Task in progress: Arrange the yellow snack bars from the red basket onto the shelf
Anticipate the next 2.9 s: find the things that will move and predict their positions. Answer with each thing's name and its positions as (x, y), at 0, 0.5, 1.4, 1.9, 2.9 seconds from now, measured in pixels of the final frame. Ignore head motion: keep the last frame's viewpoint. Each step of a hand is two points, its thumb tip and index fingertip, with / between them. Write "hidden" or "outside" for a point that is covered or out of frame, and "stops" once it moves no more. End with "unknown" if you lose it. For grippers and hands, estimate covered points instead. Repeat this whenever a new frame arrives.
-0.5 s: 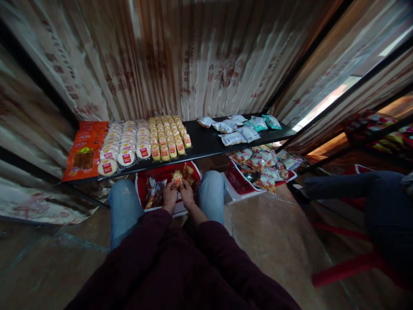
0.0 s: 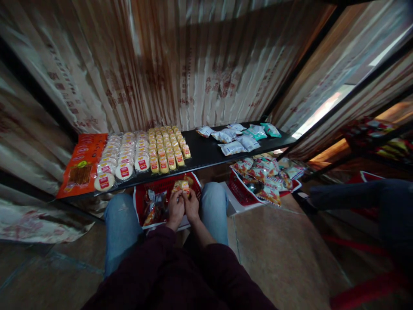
yellow wrapped snack bar: (185, 188) (195, 179) (195, 157) (191, 155) (189, 156)
left hand: (180, 197)/(184, 192) (188, 189)/(192, 183) (194, 161)/(193, 158) (193, 159)/(194, 157) (196, 165)/(194, 158)
right hand: (185, 191)/(185, 189) (194, 185)/(196, 181) (195, 161)/(196, 158) (193, 159)/(192, 155) (195, 157)/(194, 155)

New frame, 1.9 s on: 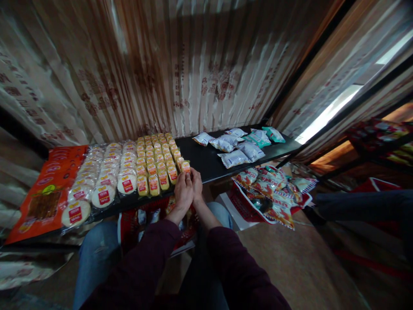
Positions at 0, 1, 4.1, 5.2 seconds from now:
left hand: (188, 176)/(189, 173) (192, 184)/(190, 174) (175, 207)/(173, 203) (168, 216)/(163, 208)
right hand: (188, 175)/(187, 169) (191, 172)/(189, 169) (173, 210)/(174, 202) unknown

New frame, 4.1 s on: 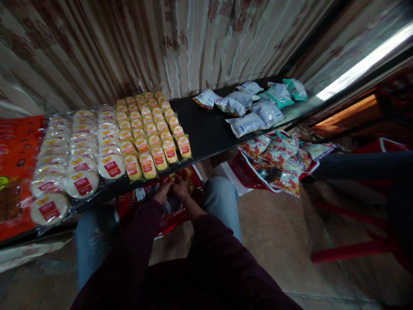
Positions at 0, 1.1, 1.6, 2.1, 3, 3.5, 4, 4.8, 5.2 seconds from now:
yellow wrapped snack bar: hidden (169, 189) (164, 187) (164, 182) (168, 184) (173, 188) (174, 185) (174, 183) (173, 187)
left hand: (175, 181)/(173, 177) (168, 192)/(162, 184) (163, 190)/(158, 181) (166, 186)/(160, 178) (169, 190)/(166, 178) (170, 204)/(173, 193) (173, 195)/(172, 187) (173, 194)/(173, 184) (171, 201)/(176, 194)

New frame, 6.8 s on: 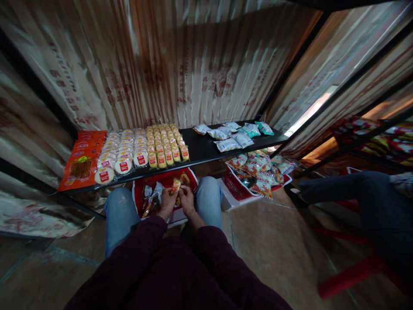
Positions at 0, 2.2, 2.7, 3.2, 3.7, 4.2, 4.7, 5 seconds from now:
yellow wrapped snack bar: (176, 185) (179, 192) (178, 190) (180, 189) (179, 185) (179, 184) (182, 182) (187, 180)
left hand: (176, 191)/(174, 190) (176, 202)/(179, 200) (181, 194)/(181, 192) (178, 193)/(179, 193) (179, 189)/(179, 188) (182, 188)/(181, 187) (184, 187)/(184, 186) (189, 183)/(187, 183)
right hand: (180, 190)/(180, 188) (182, 198)/(181, 191) (182, 193)/(180, 188) (182, 193)/(181, 188) (184, 191)/(181, 185) (182, 190)/(183, 184) (186, 189)/(186, 185) (190, 185)/(190, 183)

